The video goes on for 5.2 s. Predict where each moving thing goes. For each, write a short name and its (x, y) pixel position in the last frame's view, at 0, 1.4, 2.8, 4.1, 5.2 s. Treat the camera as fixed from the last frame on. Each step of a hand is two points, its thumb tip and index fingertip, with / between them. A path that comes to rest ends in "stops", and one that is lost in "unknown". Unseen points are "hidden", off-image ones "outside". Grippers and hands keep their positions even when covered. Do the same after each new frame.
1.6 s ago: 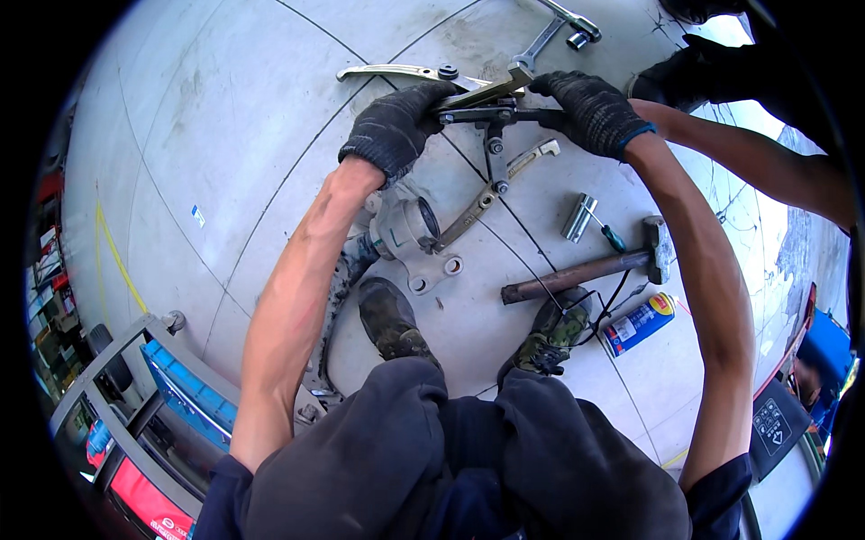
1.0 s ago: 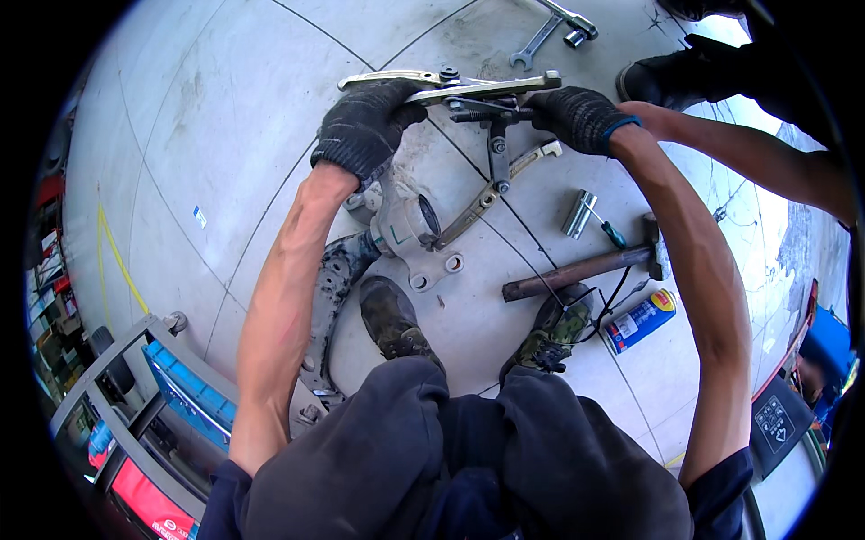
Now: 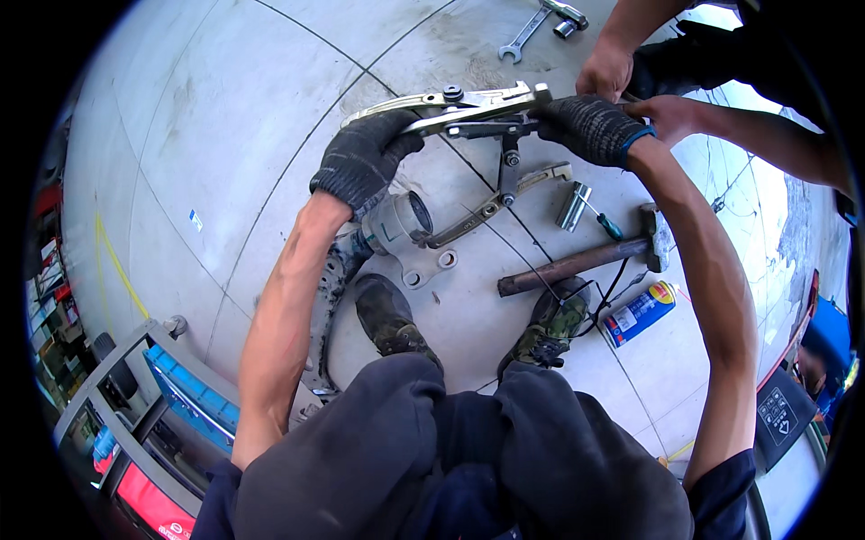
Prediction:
wooden-handled sledge hammer: (592, 258) (592, 258) (679, 269) (687, 269) (687, 269)
large chrome socket: (573, 205) (573, 205) (573, 205) (574, 217) (604, 222)
left hand: (417, 142)/(416, 120) (425, 150)/(420, 126) (424, 151)/(420, 130) (445, 164)/(435, 142) (430, 158)/(428, 133)
right hand: (544, 128)/(539, 117) (559, 181)/(562, 169) (650, 287)/(655, 267) (566, 239)/(583, 194) (585, 230)/(610, 206)

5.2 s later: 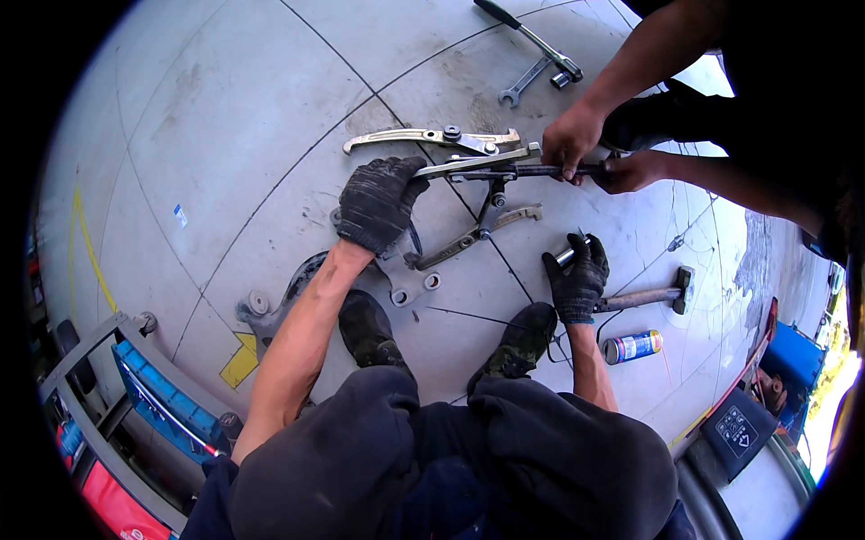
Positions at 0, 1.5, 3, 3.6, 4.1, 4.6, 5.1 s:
three-jaw gear puller: (496, 173) (488, 178) (488, 207) stops
grey control arm with bushing bracket: (314, 267) (314, 267) (333, 298) (388, 323) (388, 305) (364, 274) (347, 253)
left hand: (422, 185)/(423, 162) (348, 206)/(350, 187) (353, 320)/(346, 285) (421, 337)/(422, 291) (383, 316)/(371, 267) (355, 293)/(341, 252) (341, 285)/(325, 237)
right hand: (551, 258)/(576, 238) (552, 256)/(575, 235) (513, 276)/(525, 251) (459, 311)/(422, 297) (469, 310)/(458, 287) (445, 281)/(440, 269) (420, 299)/(423, 255)

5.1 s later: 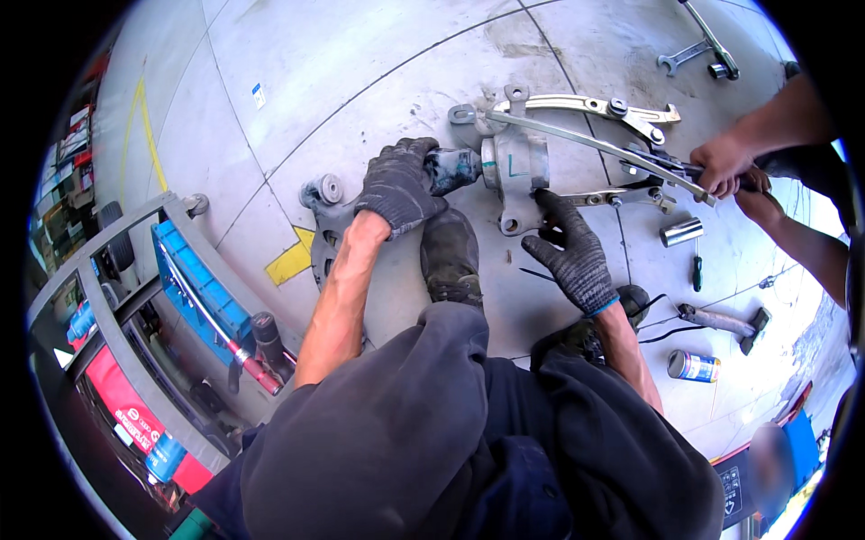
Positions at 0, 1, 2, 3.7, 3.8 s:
three-jaw gear puller: (632, 158) (639, 156) (643, 159) (662, 175) (667, 180)
right hand: (526, 241)/(541, 195) (579, 212)/(579, 193) (577, 210)/(577, 193) (603, 187)/(577, 191) (606, 193)/(581, 199)

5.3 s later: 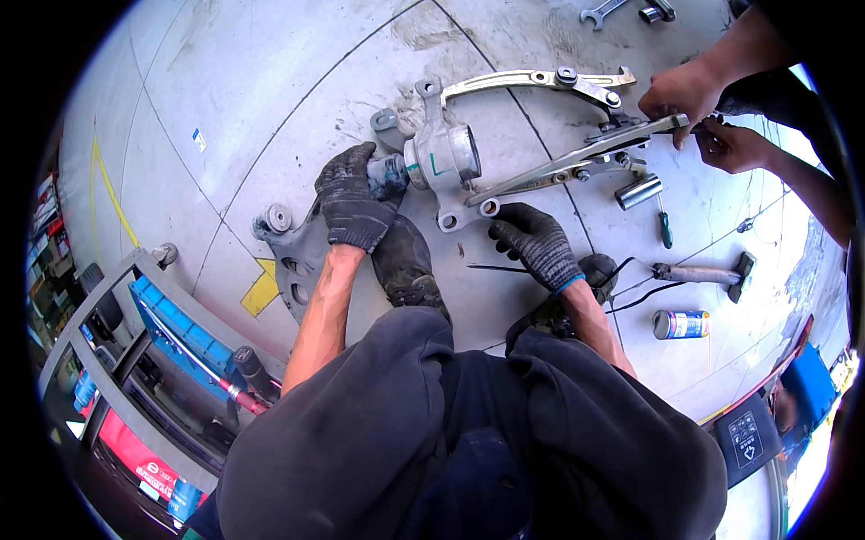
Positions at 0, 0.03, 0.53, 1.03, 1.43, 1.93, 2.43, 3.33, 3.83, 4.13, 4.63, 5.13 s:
three-jaw gear puller: (595, 146) (595, 146) (596, 141) (596, 135) (597, 135) (595, 134) (594, 138) (602, 130) stops
right hand: (497, 225)/(494, 216) (498, 224)/(498, 214) (498, 226)/(495, 211) (503, 222)/(505, 211) (507, 205)/(488, 208) (506, 199)/(502, 215) (504, 198)/(487, 211) stops

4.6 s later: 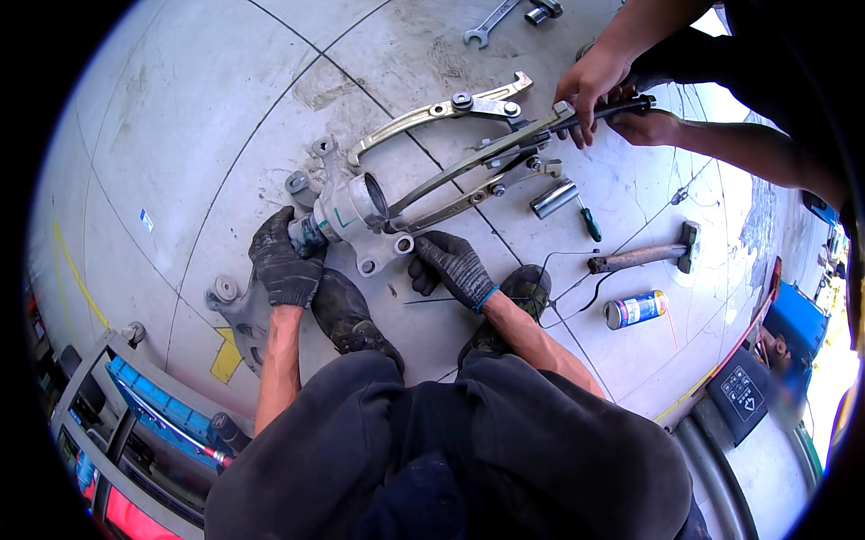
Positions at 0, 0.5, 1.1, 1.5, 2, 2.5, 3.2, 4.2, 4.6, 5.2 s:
right hand: (419, 239)/(409, 251) (420, 239)/(409, 250) (446, 219)/(439, 217) (459, 190)/(458, 180) (458, 193)/(460, 180) (450, 194)/(452, 179) (446, 193)/(448, 180) (470, 169)/(457, 157) stops

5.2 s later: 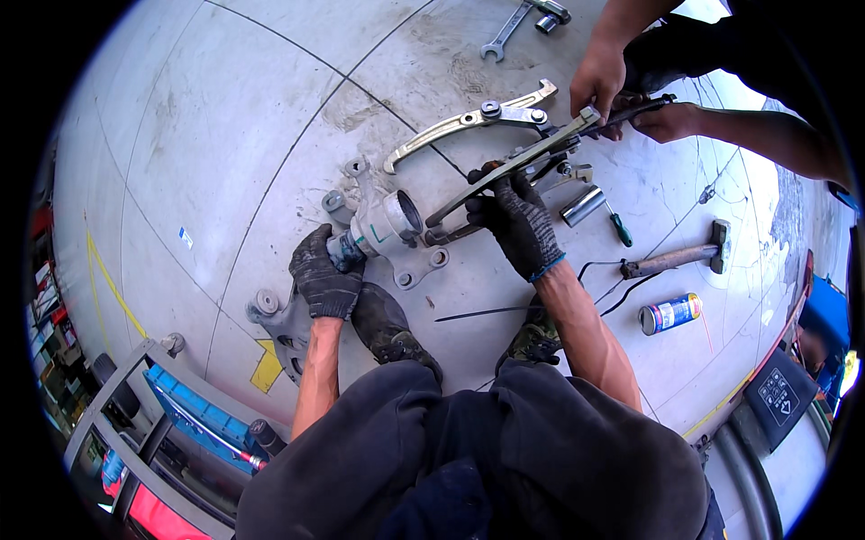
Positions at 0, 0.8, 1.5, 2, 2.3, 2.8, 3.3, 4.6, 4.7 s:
right hand: (500, 179)/(486, 166) (498, 180)/(483, 168) (497, 180)/(481, 168) (515, 194)/(509, 192) (532, 172)/(513, 187) (530, 163)/(533, 164) (532, 166)/(547, 155) stops

